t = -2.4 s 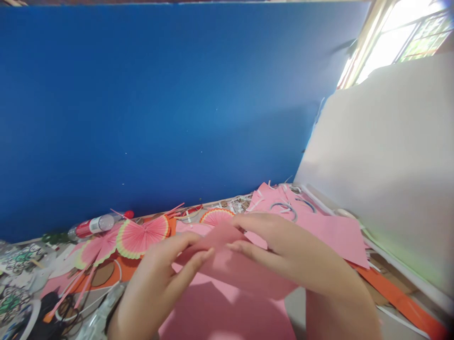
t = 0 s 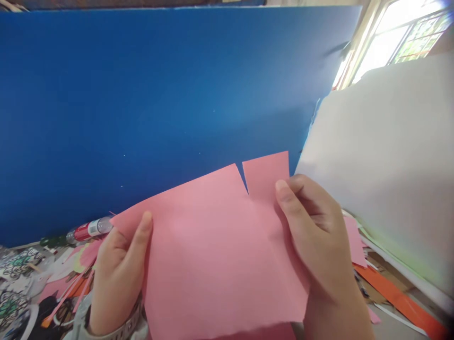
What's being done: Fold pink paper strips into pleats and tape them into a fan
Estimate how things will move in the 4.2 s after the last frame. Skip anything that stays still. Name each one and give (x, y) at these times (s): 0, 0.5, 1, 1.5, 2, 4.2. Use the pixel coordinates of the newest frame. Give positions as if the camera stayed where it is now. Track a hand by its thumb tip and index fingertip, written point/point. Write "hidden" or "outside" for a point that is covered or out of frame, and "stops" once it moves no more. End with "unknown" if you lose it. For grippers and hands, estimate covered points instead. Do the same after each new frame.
large pink paper sheet: (209, 255) (206, 253) (200, 230) (192, 231) (175, 219) (170, 238)
pink paper strip: (275, 215) (272, 216) (275, 181) (278, 178) (243, 165) hidden
right hand: (279, 184)/(286, 212) (274, 187)/(267, 202) (268, 186)/(270, 199) (272, 184)/(282, 205) (254, 194)/(276, 214) unknown

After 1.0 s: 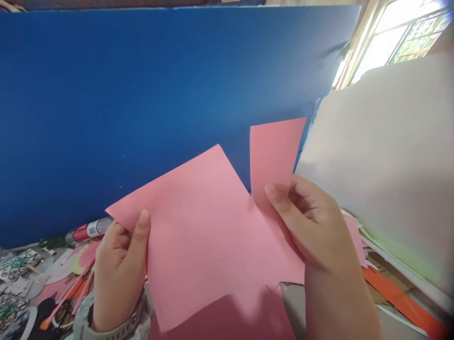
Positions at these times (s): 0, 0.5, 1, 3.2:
large pink paper sheet: (199, 231) (192, 232) (174, 220) (169, 239)
pink paper strip: (275, 181) (278, 178) (242, 166) hidden
left hand: (149, 216)/(148, 224) (139, 214)/(138, 229) (121, 217)/(128, 220) (121, 217)/(127, 226)
right hand: (268, 186)/(270, 200) (271, 184)/(282, 205) (253, 194)/(276, 215) unknown

